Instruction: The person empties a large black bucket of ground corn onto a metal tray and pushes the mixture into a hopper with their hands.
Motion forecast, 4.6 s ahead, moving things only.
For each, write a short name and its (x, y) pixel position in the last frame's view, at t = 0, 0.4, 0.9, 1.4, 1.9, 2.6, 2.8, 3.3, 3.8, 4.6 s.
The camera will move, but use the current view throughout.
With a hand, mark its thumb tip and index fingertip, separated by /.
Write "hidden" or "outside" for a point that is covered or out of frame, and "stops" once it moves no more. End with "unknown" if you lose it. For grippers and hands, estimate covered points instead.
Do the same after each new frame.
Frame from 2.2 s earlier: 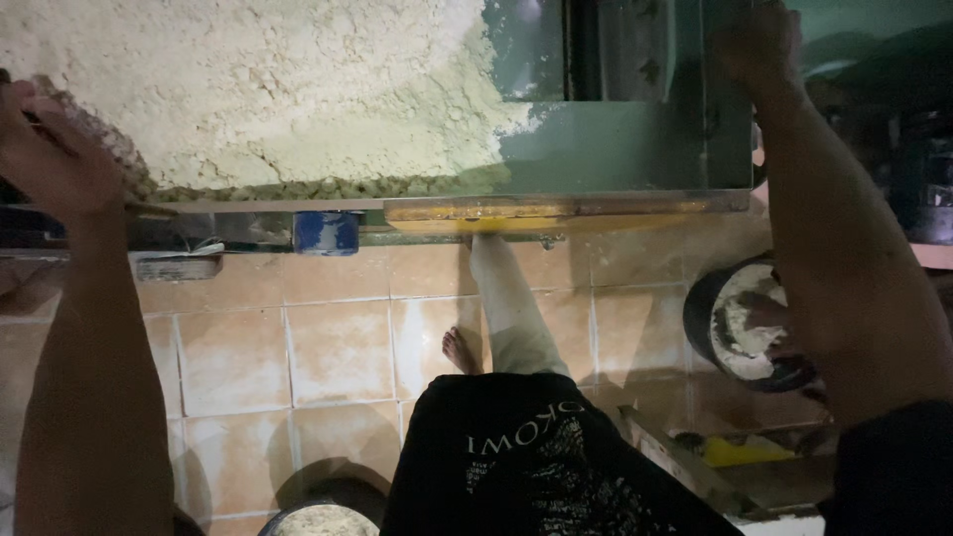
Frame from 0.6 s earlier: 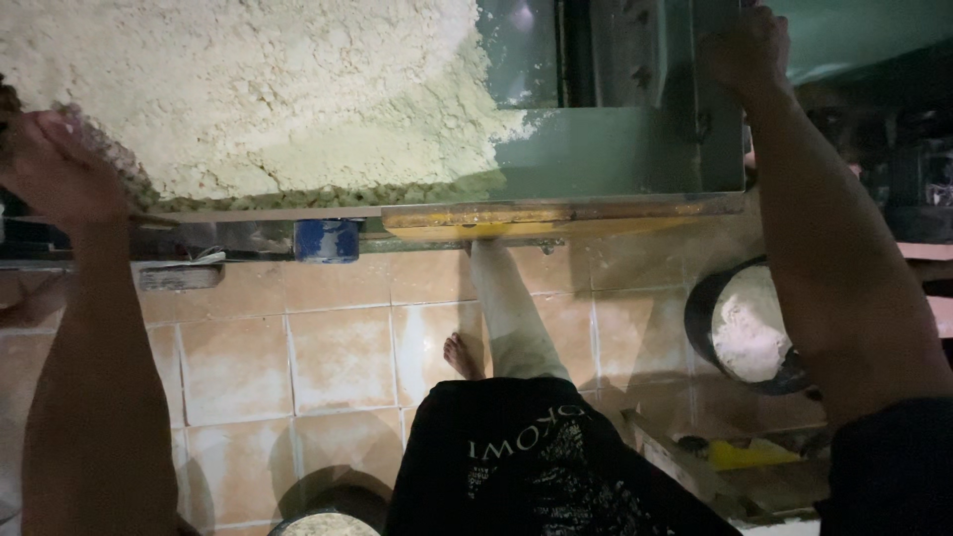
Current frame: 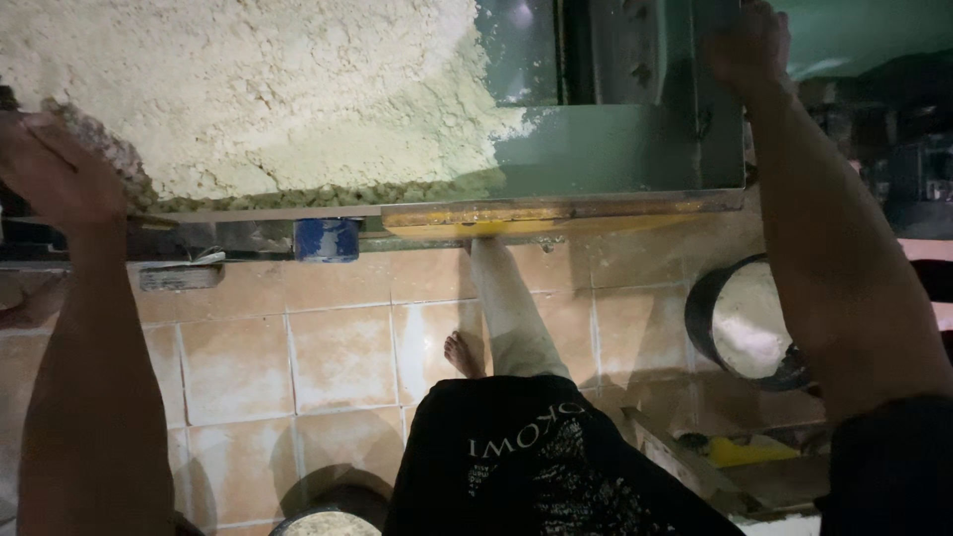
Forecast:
left hand: (37, 126)/(37, 138) (38, 119)/(61, 133) (37, 113)/(58, 144) (36, 125)/(56, 145) (28, 138)/(52, 147) (32, 145)/(33, 128) (4, 119)/(11, 123) (25, 129)/(51, 139) (38, 128)/(3, 108) (32, 126)/(60, 114)

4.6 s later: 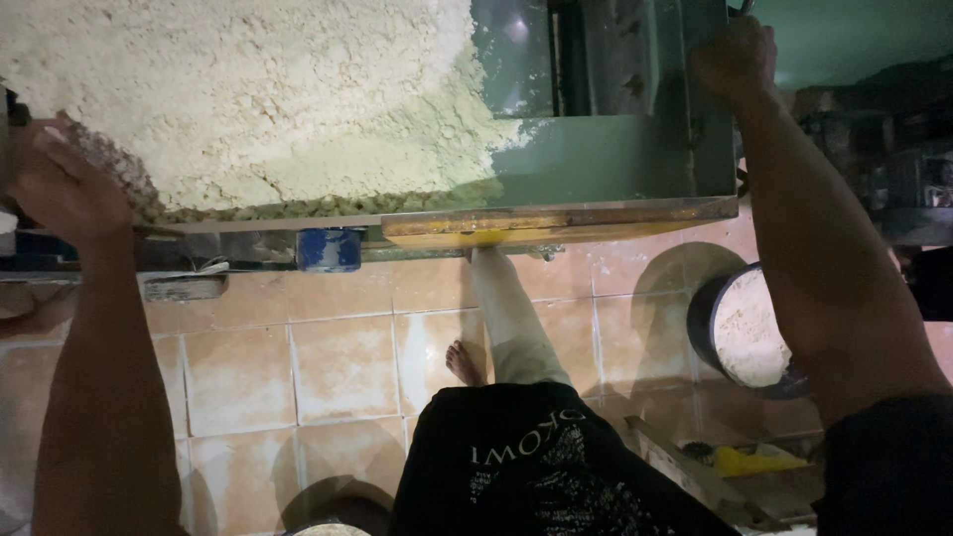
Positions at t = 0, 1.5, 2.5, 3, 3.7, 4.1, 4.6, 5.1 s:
left hand: (47, 143)/(74, 132) (57, 149)/(78, 152) (36, 139)/(54, 154) (54, 140)/(67, 166) (49, 159)/(46, 150) (54, 150)/(53, 145) (76, 170)/(81, 164) (47, 142)/(71, 173)

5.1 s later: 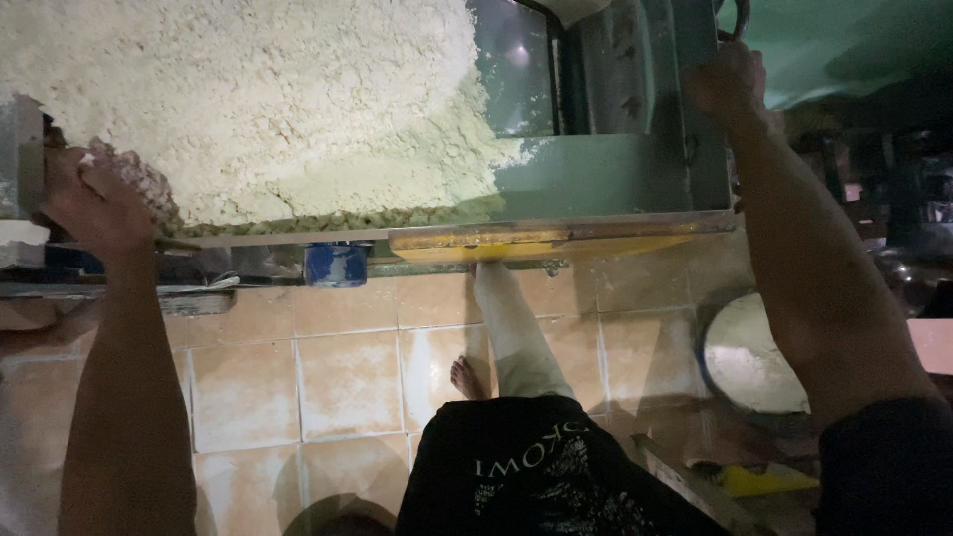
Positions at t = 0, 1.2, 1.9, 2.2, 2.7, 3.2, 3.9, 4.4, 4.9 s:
left hand: (78, 162)/(98, 191) (100, 185)/(104, 205) (79, 177)/(70, 154) (54, 153)/(57, 175) (66, 171)/(83, 163) (79, 164)/(65, 149) (82, 158)/(100, 177) (79, 160)/(96, 149) (86, 162)/(85, 145)
right hand: (693, 82)/(714, 70) (701, 82)/(704, 89) (698, 77)/(702, 89) (697, 82)/(711, 77) (693, 79)/(716, 59) (697, 78)/(703, 89) (697, 80)/(707, 80) (703, 86)/(709, 73) (697, 79)/(702, 78)

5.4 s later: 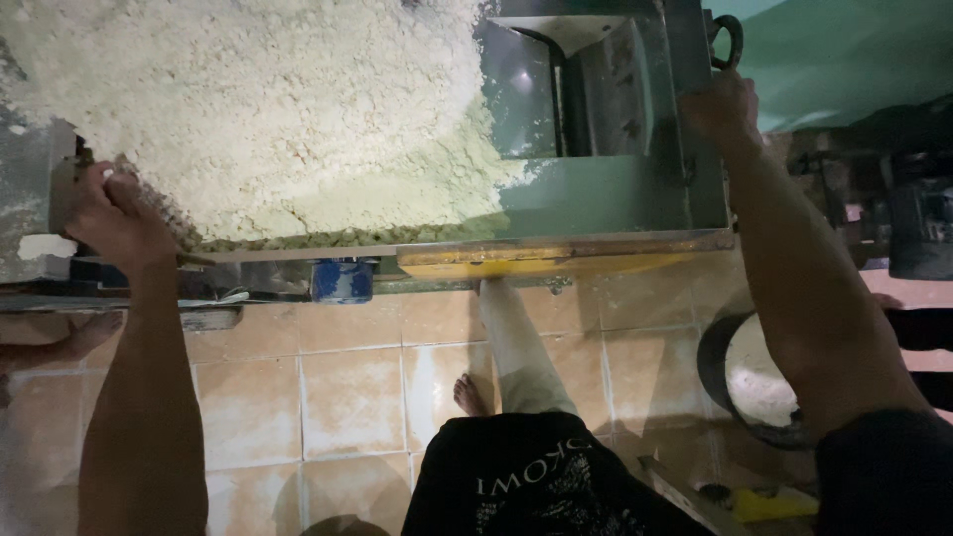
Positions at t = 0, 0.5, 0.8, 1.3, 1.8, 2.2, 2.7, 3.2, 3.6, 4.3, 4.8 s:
left hand: (111, 191)/(118, 178) (118, 178)/(132, 204) (110, 178)/(125, 204) (96, 186)/(122, 201) (116, 178)/(131, 178) (111, 180)/(129, 183) (108, 177)/(124, 170) (108, 195)/(124, 185) (117, 181)/(135, 187) (100, 187)/(117, 180) (120, 188)/(134, 184)

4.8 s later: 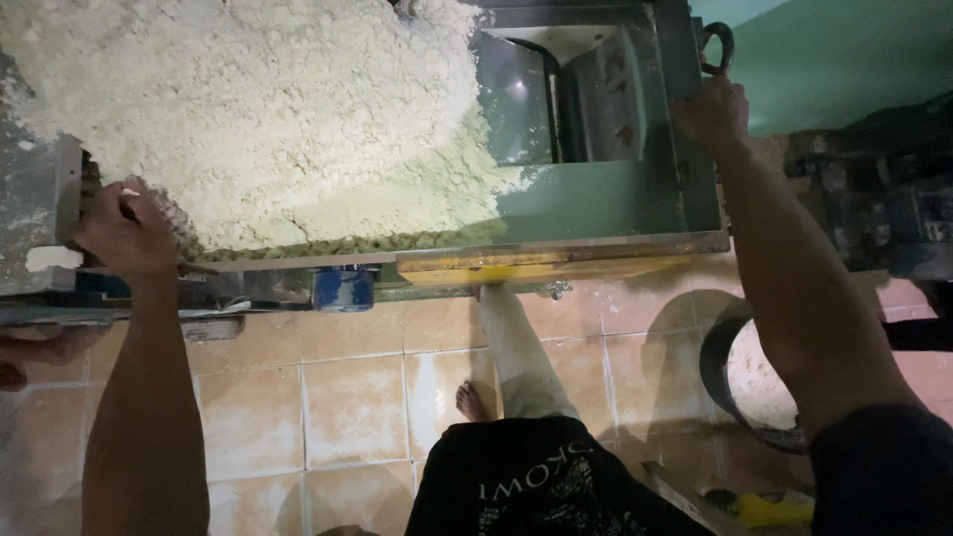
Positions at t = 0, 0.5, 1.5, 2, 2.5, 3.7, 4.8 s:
left hand: (125, 201)/(138, 198) (136, 209)/(141, 225) (111, 198)/(131, 198) (114, 198)/(135, 204) (106, 201)/(105, 180) (117, 200)/(127, 229) (118, 196)/(136, 218)

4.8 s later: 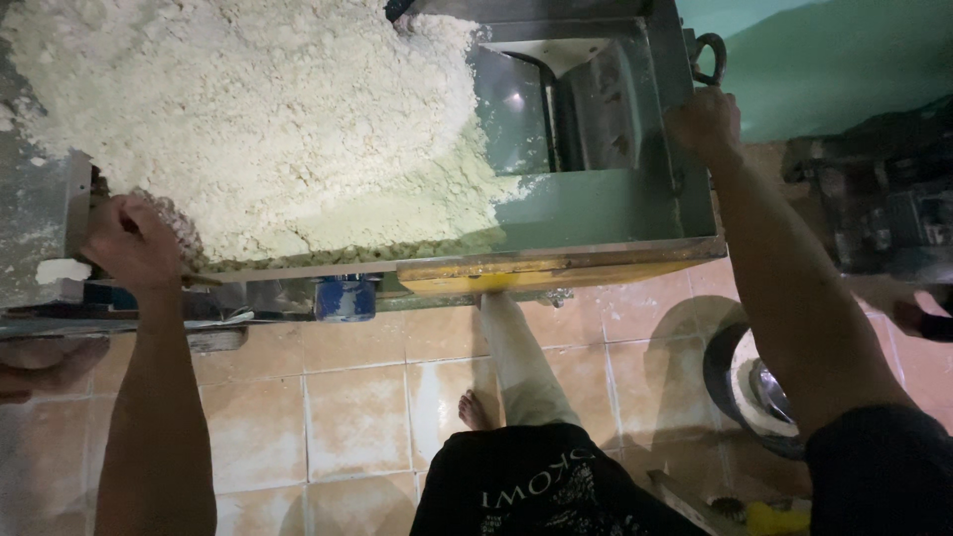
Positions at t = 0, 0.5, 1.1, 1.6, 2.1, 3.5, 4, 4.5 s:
left hand: (125, 209)/(143, 231) (125, 222)/(136, 220) (120, 210)/(135, 215) (120, 211)/(127, 204) (128, 211)/(141, 224) (139, 201)/(146, 245) (129, 206)/(143, 230) (121, 211)/(136, 210)

